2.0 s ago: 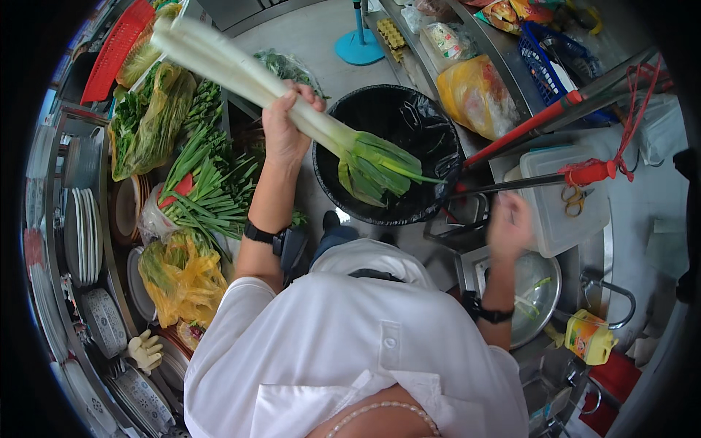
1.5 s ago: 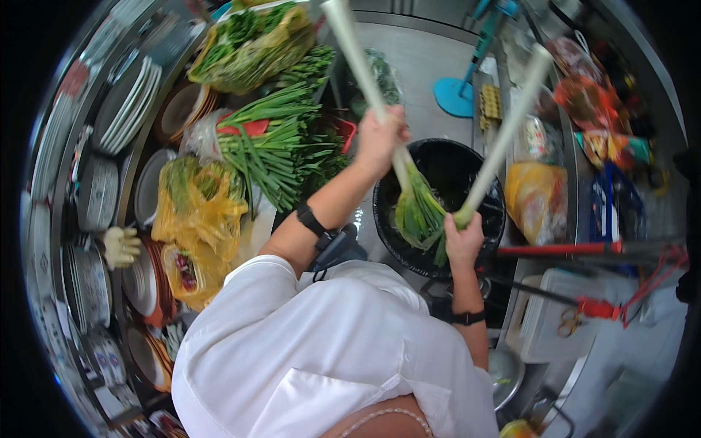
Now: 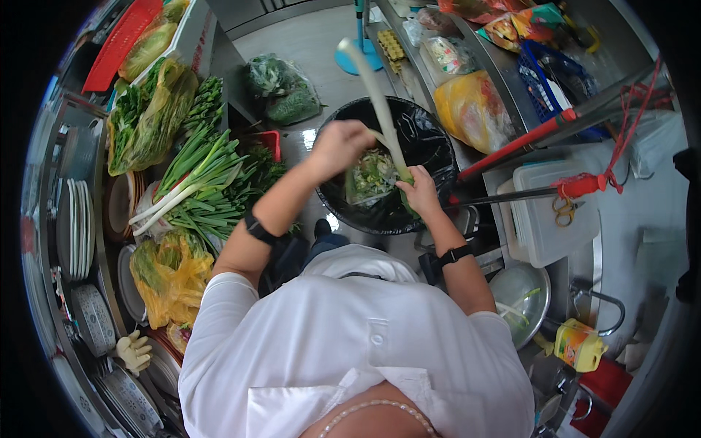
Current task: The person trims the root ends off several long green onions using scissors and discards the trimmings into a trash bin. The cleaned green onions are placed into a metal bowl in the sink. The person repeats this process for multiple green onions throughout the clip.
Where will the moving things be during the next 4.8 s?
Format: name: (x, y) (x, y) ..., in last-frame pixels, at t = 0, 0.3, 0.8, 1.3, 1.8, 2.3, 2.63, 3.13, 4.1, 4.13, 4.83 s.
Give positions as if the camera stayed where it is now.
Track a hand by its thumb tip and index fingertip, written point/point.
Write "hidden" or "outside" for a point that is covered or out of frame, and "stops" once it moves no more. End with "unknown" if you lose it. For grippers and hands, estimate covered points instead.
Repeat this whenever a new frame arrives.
long green onion: (388, 126) (414, 143) (440, 104) (437, 103) (416, 101) (324, 114) (375, 110) (387, 108) (324, 123) (325, 123) (382, 132)
left hand: (370, 137)/(368, 141) (169, 40)/(190, 36) (396, 161)/(388, 155) (388, 157)/(375, 153) (375, 168)/(374, 155) (313, 169)/(311, 168) (336, 170)/(329, 163) (349, 169)/(341, 161) (303, 179)/(296, 174) (302, 178)/(295, 173) (328, 177)/(328, 162)
right hand: (399, 182)/(405, 172) (414, 187)/(420, 177) (411, 151)/(411, 144) (412, 152)/(418, 150) (392, 140)/(393, 137) (463, 123)/(460, 121) (362, 156)/(363, 151) (367, 140)/(365, 147) (478, 125)/(479, 130) (460, 132)/(460, 135) (361, 153)/(356, 156)

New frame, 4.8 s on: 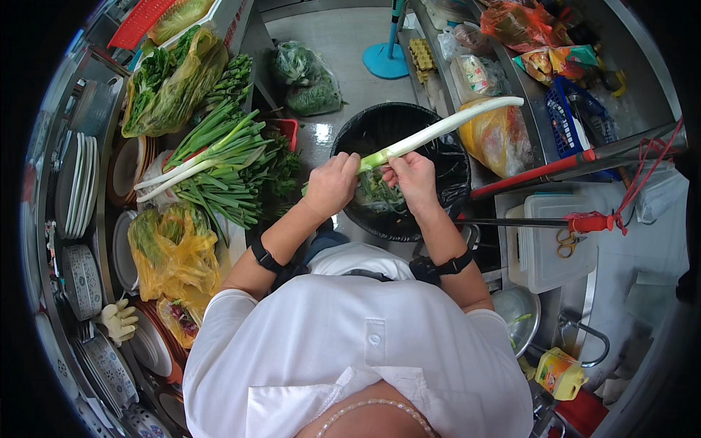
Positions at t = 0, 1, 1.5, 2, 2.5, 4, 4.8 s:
yellow-handled scissors: (567, 241) (567, 241) (567, 241) (567, 241) (567, 241) (564, 251) (415, 227)
long green onion: (414, 141) (400, 158) (359, 165) (324, 143) (348, 79) (319, 156) (326, 164)
left hand: (354, 176)/(357, 161) (351, 174)/(357, 158) (301, 194)/(304, 179) (290, 204)/(291, 204) (352, 116)/(362, 113) (335, 147)/(334, 150) (353, 166)/(353, 166)
right hand: (390, 157)/(384, 159) (434, 134)/(425, 141) (526, 128)/(521, 124) (418, 181)/(426, 184) (350, 174)/(348, 167) (563, 246)/(560, 252) (401, 222)/(400, 233)

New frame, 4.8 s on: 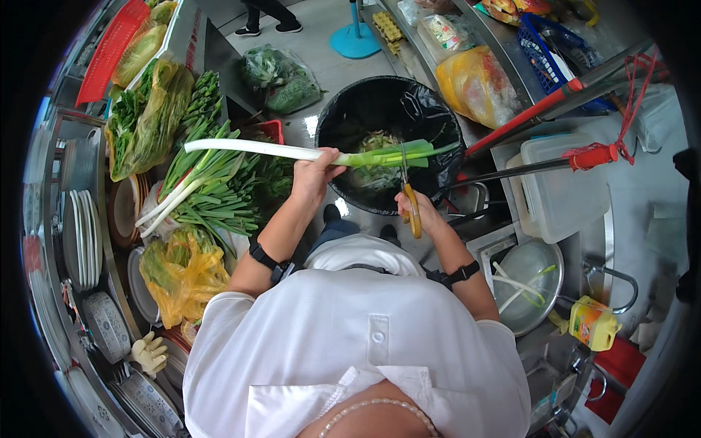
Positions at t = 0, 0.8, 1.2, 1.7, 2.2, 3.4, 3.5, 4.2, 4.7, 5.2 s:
yellow-handled scissors: (410, 197) (409, 200) (409, 200) (397, 190) (394, 185) (407, 187) (411, 190) (448, 222) (471, 243) (559, 243)
long green onion: (307, 154) (301, 152) (289, 158) (300, 177) (299, 167) (304, 149) (303, 143) (504, 249) (519, 277) (519, 277)
left hand: (333, 150)/(334, 150) (343, 158)/(340, 152) (334, 153)/(331, 145) (347, 164)/(346, 158) (350, 151)/(347, 145) (340, 133)/(334, 127) (342, 133)/(336, 126) (509, 287)/(527, 263) (423, 189)/(431, 181) (203, 179)/(205, 185)
right hand: (396, 195)/(399, 207) (393, 202)/(407, 209) (392, 204)/(402, 203) (397, 187)/(389, 205) (389, 183)/(381, 198) (395, 189)/(398, 199) (399, 191)/(406, 204) (424, 230)/(421, 232) (463, 247)/(459, 255) (564, 232)/(551, 242)

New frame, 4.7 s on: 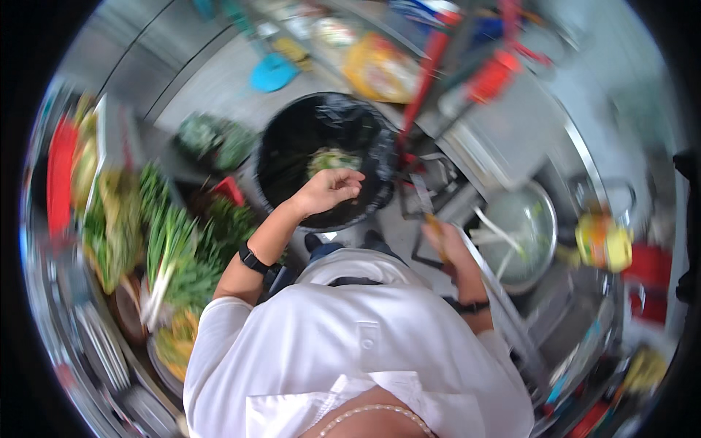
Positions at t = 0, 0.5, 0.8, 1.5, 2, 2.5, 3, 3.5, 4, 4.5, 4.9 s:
yellow-handled scissors: (432, 221) (527, 180) (533, 144) (514, 149) stops
long green onion: (164, 274) (164, 274) (163, 273) (170, 221) (260, 151) (379, 163) (322, 114) (271, 119) (295, 119) (277, 126) (263, 126)
left hand: (355, 193)/(361, 181) (178, 259)/(183, 264) (166, 279)/(171, 276) (179, 205)/(182, 210) (322, 170)/(326, 178) (102, 158)/(116, 161) (323, 171)/(317, 163) (296, 165)/(302, 172) (292, 174)/(279, 161) (316, 189)/(303, 172) (307, 193)/(294, 178)
right hand: (425, 229)/(428, 237) (524, 168)/(516, 183) (527, 142)/(533, 157) (351, 178)/(351, 149) (338, 185)/(338, 164) (420, 212)/(424, 200) (358, 168)/(361, 156) (317, 166)/(318, 157) (323, 165)/(321, 158) (297, 161)/(297, 151) (294, 162)/(292, 156)

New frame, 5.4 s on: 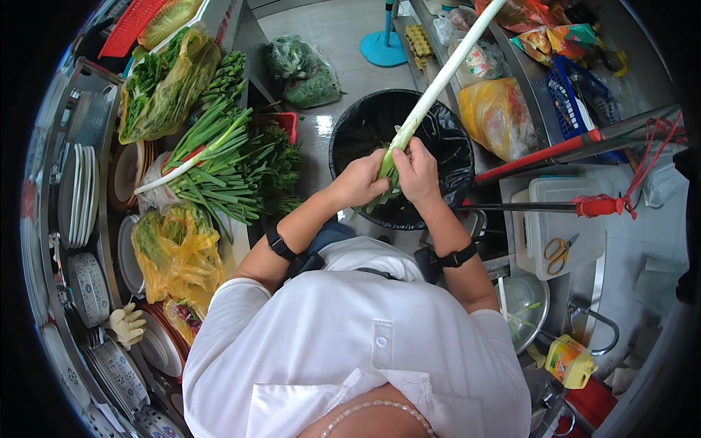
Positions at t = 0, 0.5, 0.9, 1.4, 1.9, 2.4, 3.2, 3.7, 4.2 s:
long green onion: (422, 107) (414, 106) (391, 119) (353, 169) (300, 225) (306, 182) (392, 132) (312, 207) (286, 118)
left hand: (388, 182)/(386, 166) (376, 186)/(394, 170) (375, 183)/(380, 169) (298, 231)/(305, 215) (242, 285)/(243, 273) (261, 249)/(261, 236) (348, 200)/(381, 155) (261, 266)/(269, 252) (279, 185)/(286, 169)
right hand: (401, 150)/(399, 142) (399, 147)/(400, 143) (401, 146)/(404, 147) (439, 113)/(444, 117) (481, 118)/(478, 119) (424, 147)/(429, 149) (453, 125)/(449, 127) (531, 104)/(528, 98) (406, 156)/(407, 154)

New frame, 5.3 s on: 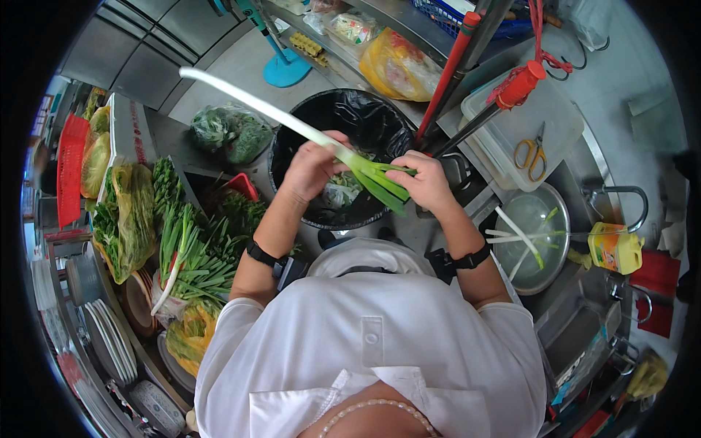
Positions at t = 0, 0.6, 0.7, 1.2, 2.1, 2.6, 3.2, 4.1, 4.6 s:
long green onion: (307, 131) (250, 169) (252, 171) (295, 164) (358, 155) (528, 222) stops
small steel bowl: hidden hidden hidden (143, 64) (143, 64) (143, 64) (468, 234) (559, 316) (579, 309)
left hand: (338, 147)/(344, 143) (283, 148)/(283, 144) (279, 148)/(279, 143) (291, 152)/(294, 150) (479, 214)/(484, 203) (500, 313)/(509, 305) (413, 307)/(429, 299) (503, 320)/(504, 313) (515, 326)/(514, 318)
right hand: (389, 174)/(392, 165) (351, 179)/(360, 156) (346, 178)/(357, 153) (344, 138)/(336, 138) (395, 227)/(398, 209) (447, 231)/(442, 221) (469, 253)/(466, 249) (561, 322)/(555, 314) (571, 317)/(566, 310)

